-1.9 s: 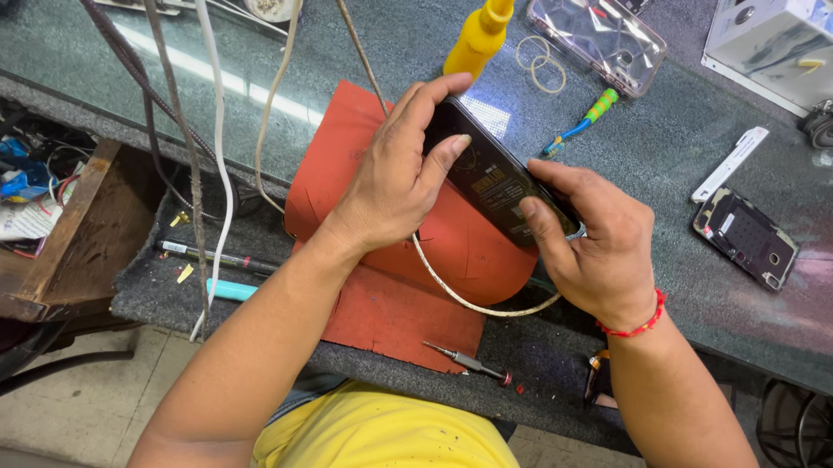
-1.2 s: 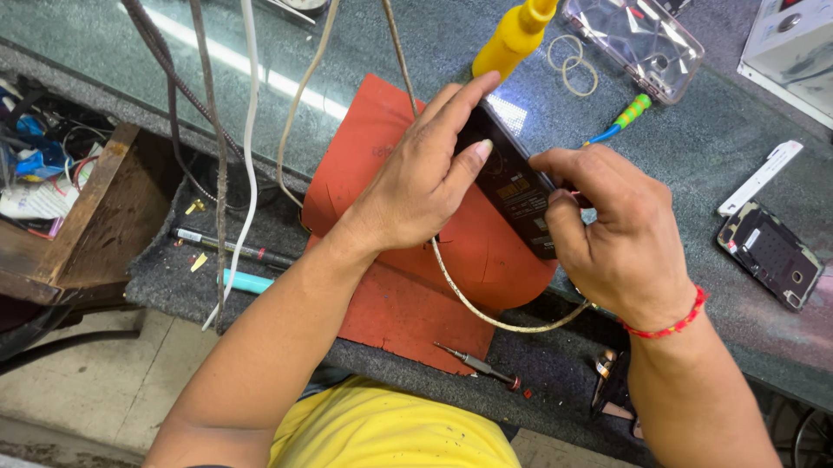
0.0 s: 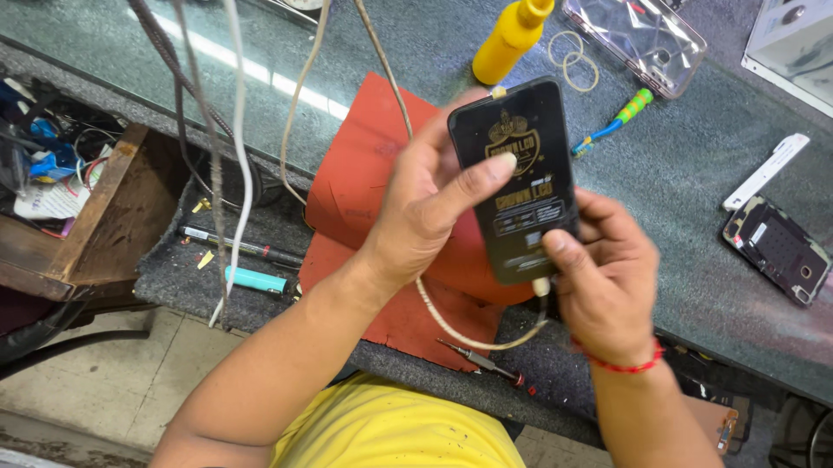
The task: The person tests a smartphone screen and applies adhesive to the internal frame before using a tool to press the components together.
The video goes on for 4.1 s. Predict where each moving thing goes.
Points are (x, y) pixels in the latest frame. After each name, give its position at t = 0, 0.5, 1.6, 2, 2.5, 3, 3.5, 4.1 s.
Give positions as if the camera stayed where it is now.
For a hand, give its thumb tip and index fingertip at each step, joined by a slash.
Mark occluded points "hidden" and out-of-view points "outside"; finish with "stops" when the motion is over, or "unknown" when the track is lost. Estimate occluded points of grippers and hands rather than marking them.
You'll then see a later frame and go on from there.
black smartphone with open back: (517, 179) (486, 229) (487, 236) (495, 240) (496, 246) (445, 213) (436, 200) (444, 214)
beige charging cable: (445, 328) (430, 345) (429, 346) (429, 344) (428, 346) (407, 324) (377, 332) (378, 327)
left hand: (492, 164)/(487, 105) (419, 148)/(528, 181) (391, 164)/(520, 188) (407, 163)/(522, 194) (427, 171)/(533, 199) (336, 151)/(472, 145) (313, 135)/(464, 141) (329, 154)/(482, 162)
right hand: (557, 235)/(563, 191) (523, 305)/(546, 250) (584, 295)/(623, 256) (478, 363)/(505, 320) (510, 317)/(567, 257) (476, 312)/(464, 309) (424, 369)/(429, 356) (417, 377)/(421, 355)

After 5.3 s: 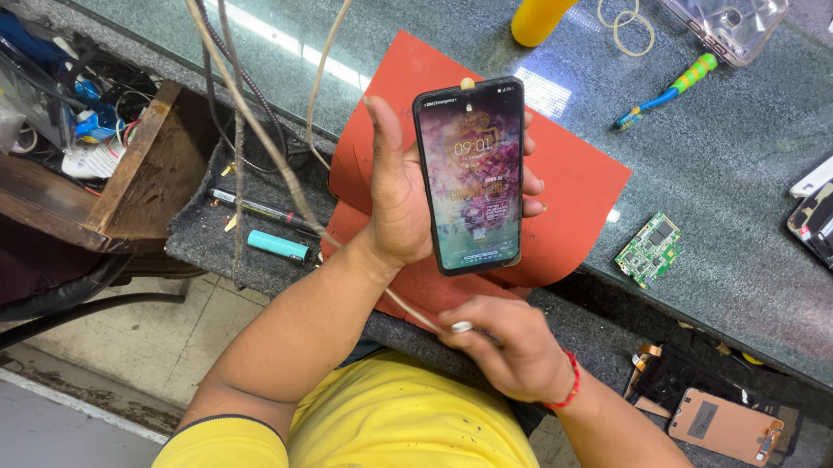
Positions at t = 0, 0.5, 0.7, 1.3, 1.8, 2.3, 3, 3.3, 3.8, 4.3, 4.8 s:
black smartphone with open back: (472, 175) (493, 209) (491, 207) (476, 190) (474, 186) (476, 187) (461, 178) (466, 173) (479, 186) (479, 195) (480, 195)
beige charging cable: (401, 303) (379, 146) (382, 138) (365, 126) (359, 128) (358, 123) (519, 278) (519, 280) (490, 286) (480, 312) (490, 313)
left hand: (354, 106)/(514, 120) (433, 123)/(540, 171) (430, 123)/(540, 162) (385, 108)/(521, 143) (374, 102)/(519, 135) (361, 111)/(519, 136) (348, 99)/(505, 115) (357, 94)/(504, 102) (369, 101)/(532, 120) (369, 109)/(486, 124) (362, 112)/(484, 123)
right hand: (452, 335)/(449, 320) (467, 309)/(503, 242) (489, 299)/(571, 221) (488, 317)/(556, 251) (463, 341)/(509, 285) (455, 355)/(496, 301) (529, 359)/(583, 309) (555, 331)/(575, 290) (505, 307)/(513, 297) (532, 301)/(552, 297) (529, 300)/(549, 299)

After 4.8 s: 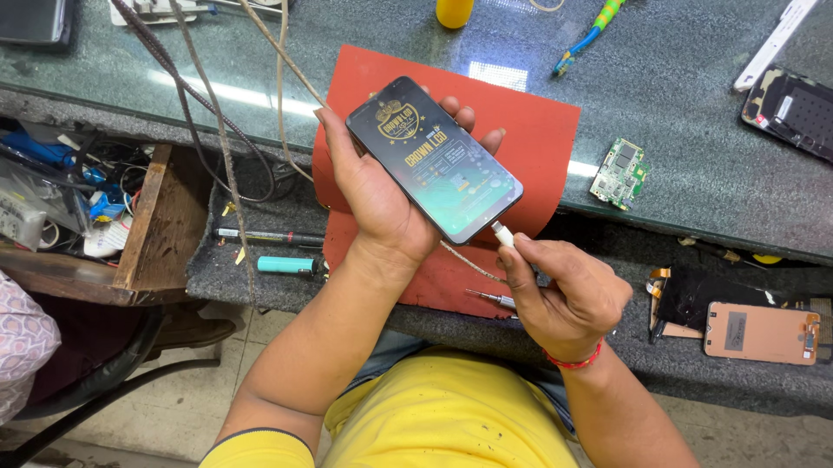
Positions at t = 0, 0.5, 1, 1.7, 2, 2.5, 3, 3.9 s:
black smartphone with open back: (433, 160) (433, 160) (447, 174) (450, 180) (447, 180) (457, 193) (489, 112) (476, 131)
beige charging cable: (469, 263) (477, 264) (466, 285) (466, 288) (464, 287) (332, 121) (463, 214) (434, 215)
left hand: (310, 114)/(418, 93) (314, 118)/(421, 95) (333, 126)/(467, 109) (343, 128)/(470, 119) (343, 130)/(467, 117) (342, 158)/(471, 125) (304, 182)/(361, 90) (486, 190)/(458, 145)
right hand: (505, 244)/(522, 238) (499, 243)/(512, 239) (547, 229)/(536, 229) (481, 276)/(477, 264) (487, 270)/(477, 257) (489, 236)/(493, 204) (523, 129)/(511, 113) (802, 111)/(806, 104)

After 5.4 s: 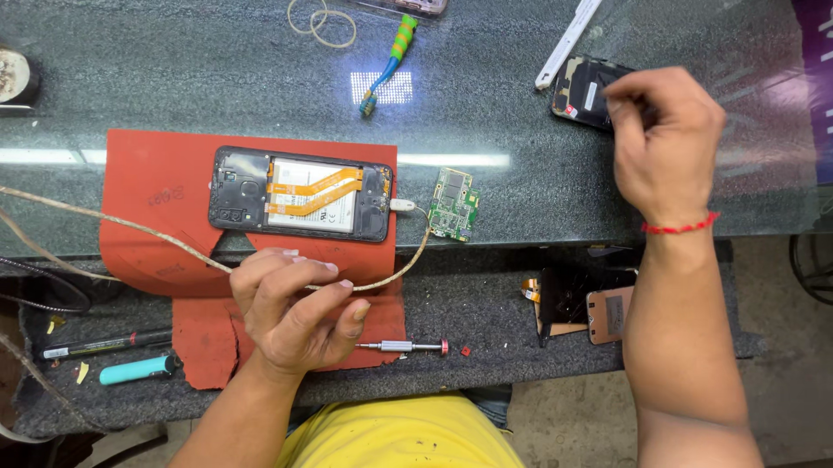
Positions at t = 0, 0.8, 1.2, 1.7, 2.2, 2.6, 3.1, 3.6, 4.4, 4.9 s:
black smartphone with open back: (302, 195) (302, 195) (302, 195) (302, 195) (302, 195) (302, 195) (302, 195) (302, 195) (305, 199) (318, 231)
small black SIM tray: hidden hidden (369, 345) (380, 320) (385, 335) (383, 335) (380, 339) (372, 342) (428, 286) (448, 272)
left hand: (369, 299)/(348, 289) (355, 384)/(344, 370) (363, 356)/(381, 351) (351, 338)/(364, 327) (357, 329)/(376, 332) (364, 331)/(380, 324) (366, 332)/(379, 325) (369, 344)/(382, 347) (250, 284)/(240, 176) (285, 299)/(275, 217)
right hand: (613, 90)/(614, 91) (599, 135)/(593, 140) (363, 352)/(363, 354) (394, 329)/(388, 311) (400, 324)/(390, 313) (396, 329)/(386, 319) (392, 336)/(383, 326) (381, 344)/(376, 331) (438, 291)/(431, 289) (457, 279)/(448, 278)

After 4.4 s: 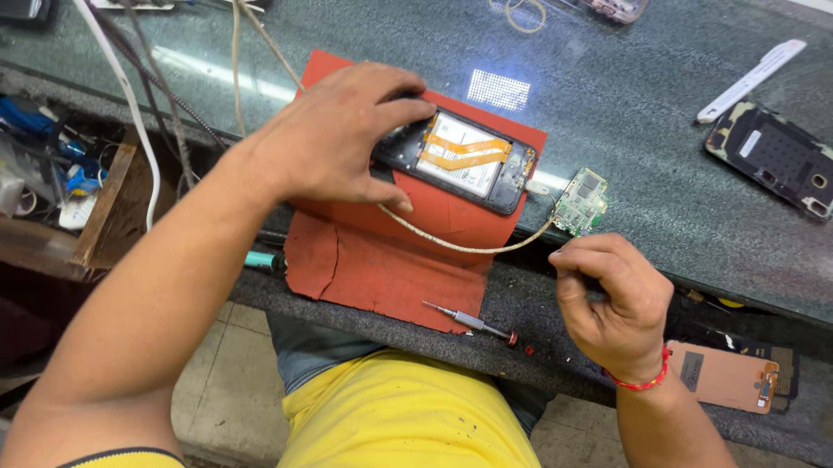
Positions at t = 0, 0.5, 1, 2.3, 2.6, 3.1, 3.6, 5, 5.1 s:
black smartphone with open back: (449, 152) (452, 183) (467, 169) (413, 111) (419, 95) (426, 98) (418, 94) (478, 177) (479, 166)
beige charging cable: (429, 237) (429, 237) (429, 237) (368, 123) (382, 97) (416, 80) (454, 73) (564, 31) (554, 21)
small black SIM tray: (558, 254) (577, 248) (591, 257) (519, 236) (513, 228) (504, 224) (516, 203) hidden hidden
left hand: (396, 205)/(424, 109) (420, 228)/(443, 151) (426, 172)/(444, 152) (409, 155)/(430, 139) (403, 149)/(436, 130) (420, 144)/(453, 139) (427, 146)/(449, 121) (458, 181)/(473, 157) (466, 175)/(476, 154)
right hand: (565, 261)/(563, 255) (582, 258)/(577, 253) (601, 257)/(603, 253) (525, 241)/(540, 232) (524, 234)/(533, 223) (510, 231)/(521, 214) (506, 213)/(536, 204) (668, 56)/(609, 60) (618, 52)/(601, 55)

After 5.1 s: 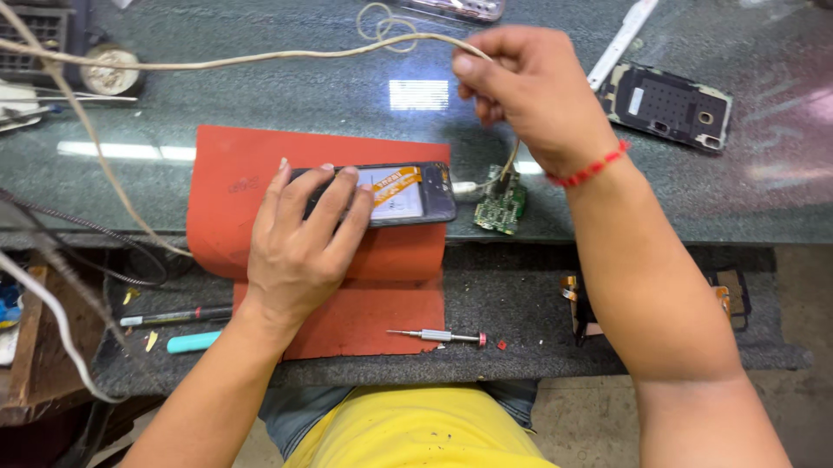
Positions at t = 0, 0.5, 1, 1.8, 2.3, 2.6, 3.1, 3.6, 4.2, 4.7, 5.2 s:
black smartphone with open back: (374, 195) (382, 195) (365, 194) (342, 197) (380, 185) (380, 185) (380, 185) (380, 185) (380, 185) (380, 185) (372, 186)
beige charging cable: (410, 38) (423, 73) stops
black phone back cover: (669, 107) (669, 107) (669, 107) (669, 107) (669, 107) (669, 107) (669, 107) (700, 98) (743, 97) (657, 110) (643, 132)
tiny dark phone component: hidden hidden (667, 125) (323, 197) (351, 328) (409, 323) (447, 327) (417, 302) (406, 296) (414, 306) hidden
left hand: (357, 210)/(359, 188) (351, 238)/(368, 199) (322, 244)/(313, 217) (281, 244)/(254, 222) (312, 244)/(296, 219) (323, 252)/(305, 233) (434, 330)/(439, 318) (411, 305)/(405, 296) (399, 297)/(393, 288) (403, 307)/(403, 296) (394, 320)/(397, 307)
right hand: (462, 60)/(454, 63) (687, 122)/(692, 96) (652, 143)/(666, 146) (333, 201)/(328, 182) (367, 337)/(356, 328) (427, 334)/(416, 322) (450, 333)/(457, 323) (708, 148)/(735, 86) (769, 94)/(761, 93) (693, 156)/(679, 124) (401, 222)/(385, 144)

